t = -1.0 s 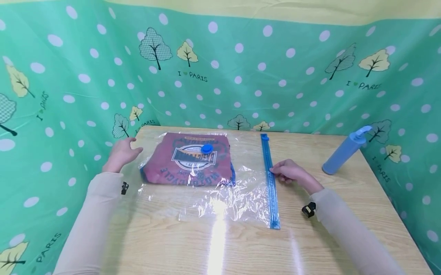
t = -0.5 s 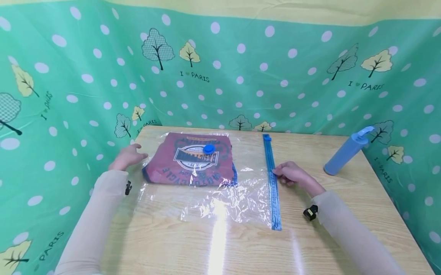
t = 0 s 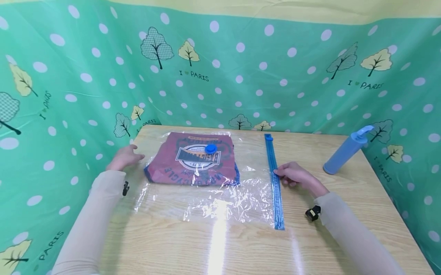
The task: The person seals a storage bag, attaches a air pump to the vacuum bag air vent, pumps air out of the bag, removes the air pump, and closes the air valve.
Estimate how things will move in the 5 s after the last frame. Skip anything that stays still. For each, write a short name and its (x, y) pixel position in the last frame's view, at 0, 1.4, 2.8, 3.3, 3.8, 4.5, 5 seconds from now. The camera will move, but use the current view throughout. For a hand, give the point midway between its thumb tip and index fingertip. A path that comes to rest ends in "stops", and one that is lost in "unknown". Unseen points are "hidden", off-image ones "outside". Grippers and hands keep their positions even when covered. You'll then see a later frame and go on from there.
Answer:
clear vacuum storage bag with folded clothes: (206, 174) (217, 176) (235, 177) stops
round blue valve cap: (212, 147) (223, 150) (243, 151) stops
left hand: (134, 152) (138, 155) (160, 158) (161, 159) (163, 159) (163, 164) (163, 164)
right hand: (274, 175) (287, 177) (312, 182) (316, 176) (278, 159) (239, 152) (240, 152)

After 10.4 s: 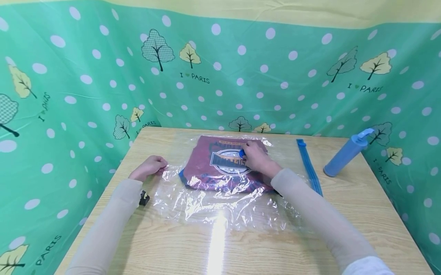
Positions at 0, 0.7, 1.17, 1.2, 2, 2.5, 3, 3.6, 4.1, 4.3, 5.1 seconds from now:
round blue valve cap: (243, 153) (246, 152) (250, 151) (251, 151) (258, 153) (265, 154) (271, 156) (281, 157) (291, 161) (294, 163) (311, 168)
right hand: (241, 154) (243, 154) (246, 153) (247, 153) (254, 155) (260, 154) (266, 156) (277, 157) (288, 161) (290, 162) (307, 168)

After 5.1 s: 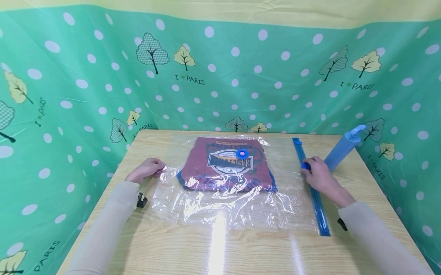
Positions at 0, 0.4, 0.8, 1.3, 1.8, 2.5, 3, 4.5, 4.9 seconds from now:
round blue valve cap: (306, 166) (315, 171) (322, 176) (330, 184) stops
blue hand air pump: (340, 151) (340, 151) (340, 151) (340, 151) (340, 151) (340, 152) (340, 152) (329, 141) (321, 140)
right hand: (302, 165) (310, 171) (318, 175) (326, 186) (329, 187) (340, 153) (341, 149) (328, 139) (320, 138)

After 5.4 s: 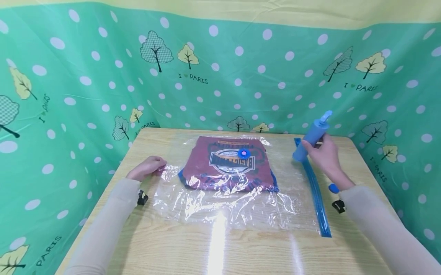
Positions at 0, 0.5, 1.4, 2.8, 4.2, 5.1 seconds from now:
blue hand air pump: (310, 140) (300, 137) (279, 135) (248, 134) stops
left hand: (162, 167) (162, 166) (162, 166) (184, 141) (242, 137) (245, 138)
right hand: (309, 137) (298, 136) (276, 134) (244, 131) (250, 116) (244, 120)

